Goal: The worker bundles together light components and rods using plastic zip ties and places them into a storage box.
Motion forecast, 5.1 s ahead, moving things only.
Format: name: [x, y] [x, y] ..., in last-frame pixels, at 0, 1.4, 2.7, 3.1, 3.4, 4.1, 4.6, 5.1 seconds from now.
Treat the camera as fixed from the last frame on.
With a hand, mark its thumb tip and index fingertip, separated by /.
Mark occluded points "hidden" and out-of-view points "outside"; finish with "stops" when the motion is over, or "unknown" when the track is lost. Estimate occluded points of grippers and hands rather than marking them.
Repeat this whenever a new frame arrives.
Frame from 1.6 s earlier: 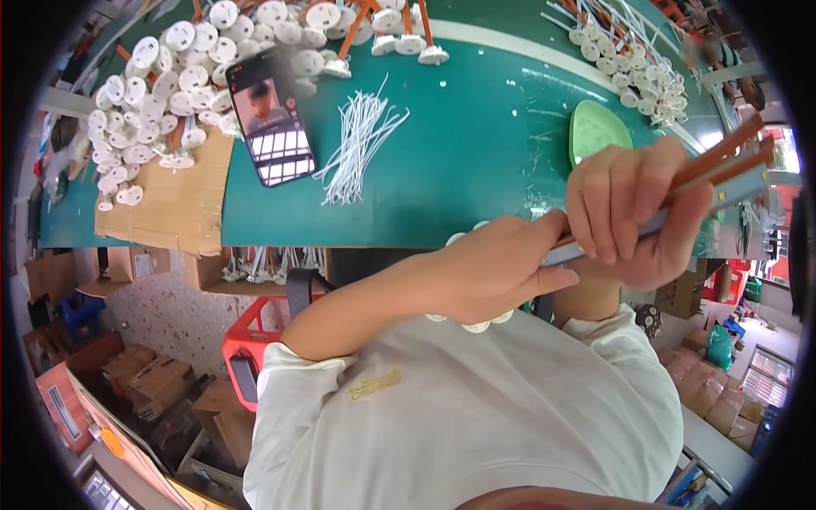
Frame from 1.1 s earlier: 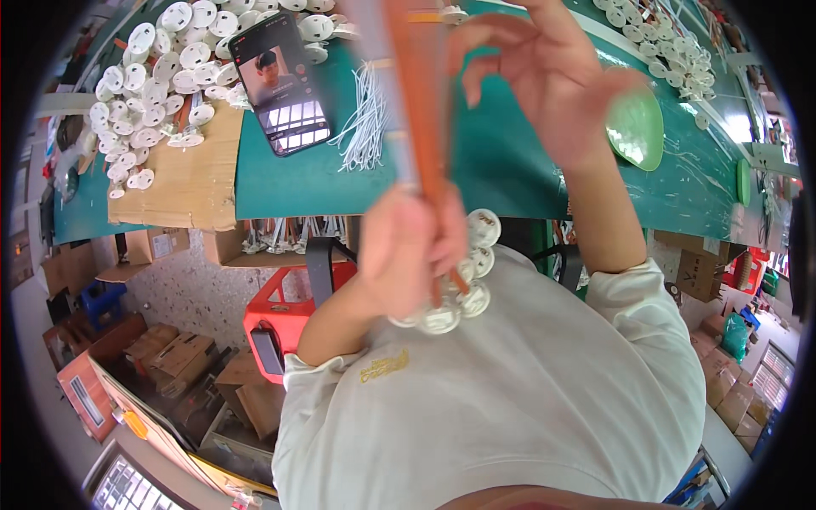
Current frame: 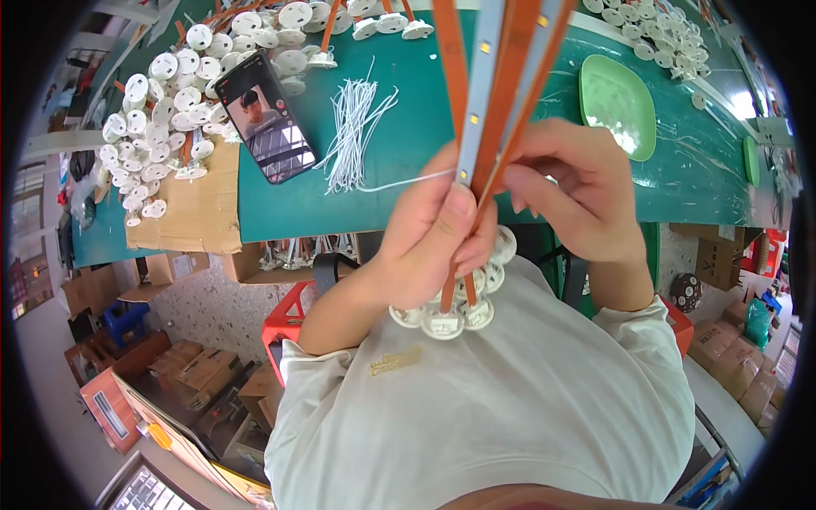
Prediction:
bundle of orange LED strips with white bases: [474, 185] [466, 190] [487, 186] [482, 194] [469, 200] [464, 185] [448, 191] [421, 192]
white twist tie: [427, 177] [479, 181] [498, 185] [494, 197] [484, 205] [477, 192] [462, 194] [439, 196]
left hand: [461, 189]/[504, 133] [432, 188]/[492, 138] [474, 168]/[504, 216] [483, 191]/[495, 214] [469, 196]/[490, 219] [462, 177]/[474, 208] [448, 188]/[472, 200] [413, 190]/[436, 217]
right hand: [508, 176]/[488, 170] [495, 188]/[497, 166] [539, 213]/[530, 183] [502, 207]/[501, 206] [502, 179]/[494, 214] [513, 203]/[501, 180] [471, 202]/[468, 215] [485, 179]/[480, 157]

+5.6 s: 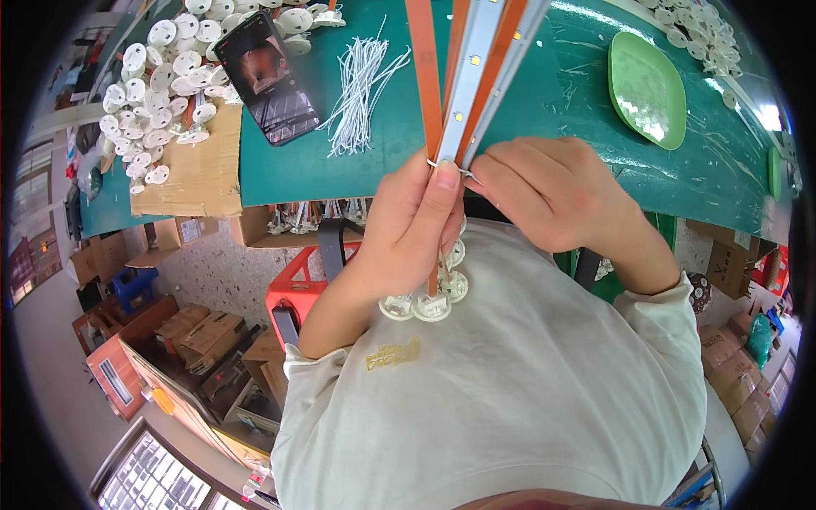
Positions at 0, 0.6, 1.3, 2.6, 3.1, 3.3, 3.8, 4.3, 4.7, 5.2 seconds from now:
bundle of orange LED strips with white bases: [447, 163] [469, 169] [493, 180] [499, 170] [483, 164] [481, 164] [485, 163] [492, 167] [494, 168] [479, 175]
white twist tie: [465, 173] [490, 177] [506, 190] [510, 178] [499, 174] [497, 173] [498, 174] [505, 176] [507, 178] [494, 186]
left hand: [446, 161]/[471, 183] [471, 172]/[496, 174] [491, 183]/[508, 190] [501, 175]/[503, 164] [480, 164]/[496, 145] [477, 160]/[496, 144] [483, 162]/[505, 150] [488, 169]/[507, 158] [490, 169]/[506, 147] [468, 170]/[488, 127]
right hand: [490, 183]/[488, 170] [523, 157]/[518, 143] [517, 175]/[506, 183] [522, 173]/[512, 183] [522, 160]/[528, 138] [516, 170]/[517, 154] [516, 182]/[516, 168] [516, 175]/[512, 170] [516, 180]/[503, 175] [503, 195]/[504, 182]

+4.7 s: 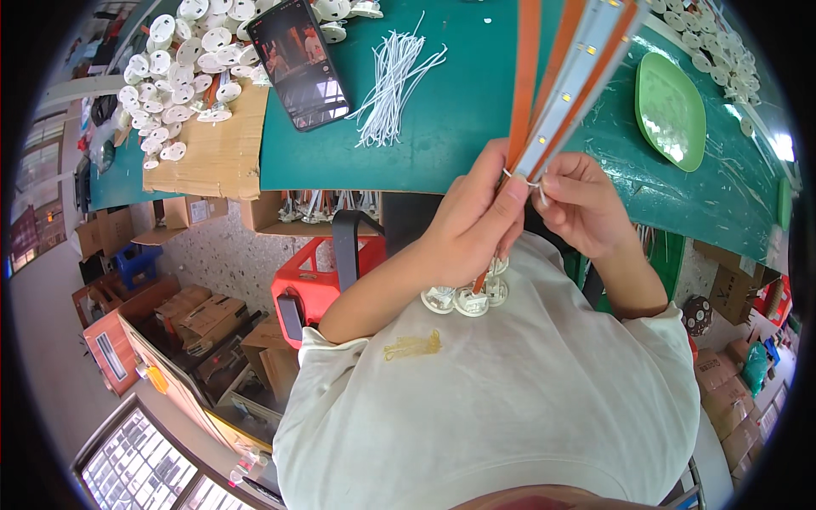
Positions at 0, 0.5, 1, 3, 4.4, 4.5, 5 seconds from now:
bundle of orange LED strips with white bases: [522, 172] [506, 178] [253, 253] [330, 143] [315, 159] [312, 163] hidden
white twist tie: [533, 184] [521, 190] [249, 257] hidden hidden hidden hidden
left hand: [519, 173]/[534, 154] [498, 172]/[518, 132] [229, 266]/[263, 248] [332, 141]/[335, 146] [342, 161]/[315, 158] [341, 176]/[315, 172] [342, 224]/[339, 225]
right hand: [541, 186]/[529, 180] [529, 200]/[530, 187] [296, 225]/[294, 201] [297, 189]/[236, 166] [298, 183]/[238, 166] [299, 181]/[242, 163] [307, 198]/[250, 194]

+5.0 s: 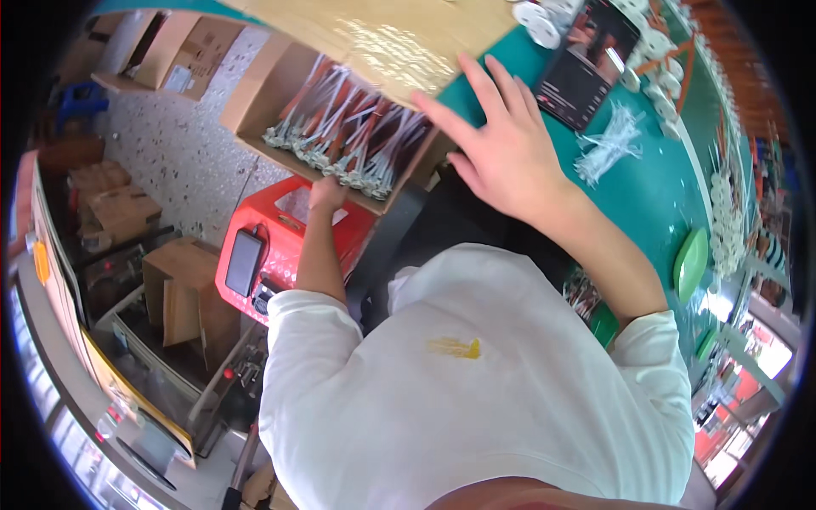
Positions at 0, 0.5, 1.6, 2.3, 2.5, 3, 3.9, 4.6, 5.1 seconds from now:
bundle of orange LED strips with white bases: hidden hidden hidden [620, 163] [612, 171] [578, 166] [655, 155] [663, 123] [722, 133]
left hand: [344, 185]/[335, 184] [374, 49]/[379, 79] [465, 36]/[450, 58] [633, 139]/[631, 180] [623, 145]/[610, 196] [597, 158]/[578, 201] [686, 151]/[679, 150] [691, 110]/[683, 125] [749, 98]/[739, 126]
right hand: [459, 158]/[421, 102] [667, 138]/[672, 132] [672, 79]/[675, 83] [636, 211]/[642, 185] [695, 118]/[695, 130] [675, 120]/[686, 101] [664, 249]/[679, 218] [663, 279]/[685, 244] [675, 251]/[689, 229]

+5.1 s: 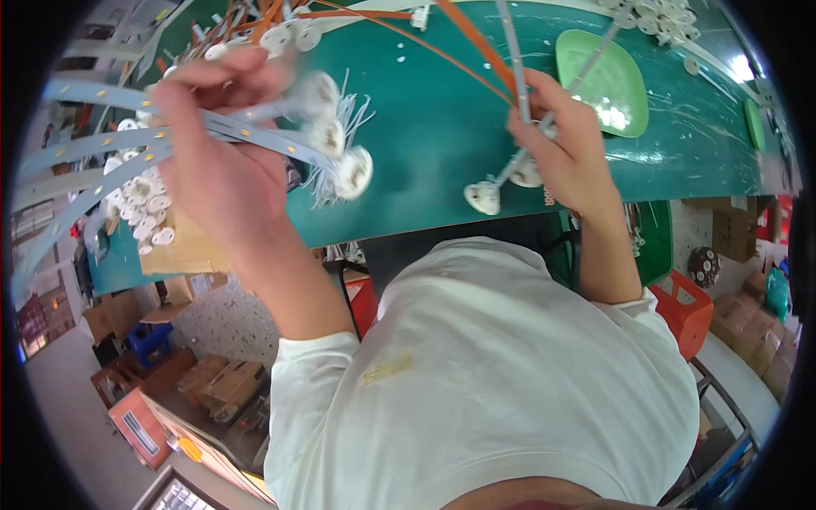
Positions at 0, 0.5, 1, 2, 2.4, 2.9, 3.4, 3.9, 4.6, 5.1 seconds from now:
bundle of orange LED strips with white bases: [210, 125] [372, 75] [416, 60] [397, 46] [517, 44] [422, 91] [212, 236] [215, 236] [218, 240] [218, 243]
small bunch of orange LED strips with white bases: hidden hidden hidden hidden [326, 16] [326, 16] [353, 8] outside outside outside
left hand: [159, 88]/[211, 70] [453, 61]/[409, 24] [462, 32]/[454, 49] outside/[442, 21] [614, 49]/outside [480, 120]/[460, 85] [219, 228]/[240, 240] [217, 223]/[234, 236] [220, 228]/[239, 241] [215, 223]/[232, 229]
right hand: [520, 118]/[511, 74] [482, 96]/[468, 64] [461, 122]/[441, 71] [442, 158]/[450, 51] [416, 85]/[428, 52] [348, 119]/[348, 51] [383, 9]/outside outside/[485, 2] [269, 7]/outside outside

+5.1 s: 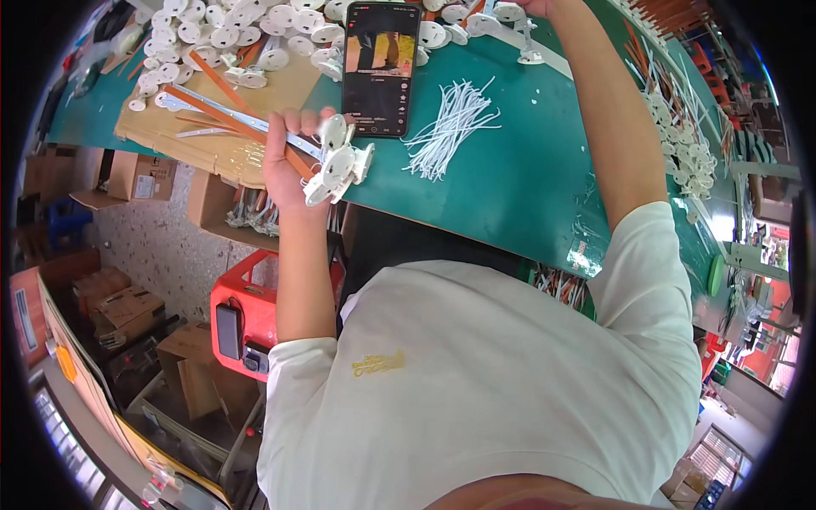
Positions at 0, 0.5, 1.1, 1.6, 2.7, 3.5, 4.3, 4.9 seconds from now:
bundle of orange LED strips with white bases: [261, 134] [279, 123] [565, 129] [556, 115] [547, 95] [560, 105] stops
small bunch of orange LED strips with white bases: [525, 6] [591, 40] [630, 142] [633, 141] [618, 137] [623, 141] [626, 137] [641, 147]
left hand: [272, 111]/[292, 130] [283, 109]/[311, 123] [590, 157]/[589, 152] [582, 145]/[566, 134] [573, 103]/[560, 99] [589, 108]/[578, 105] [590, 107]/[579, 109] [594, 107]/[586, 103]
right hand: outside outside [587, 133]/[589, 123] [592, 120]/[599, 123] [574, 128]/[586, 111] [583, 129]/[592, 114] [582, 138]/[594, 108] [607, 131]/[611, 114]

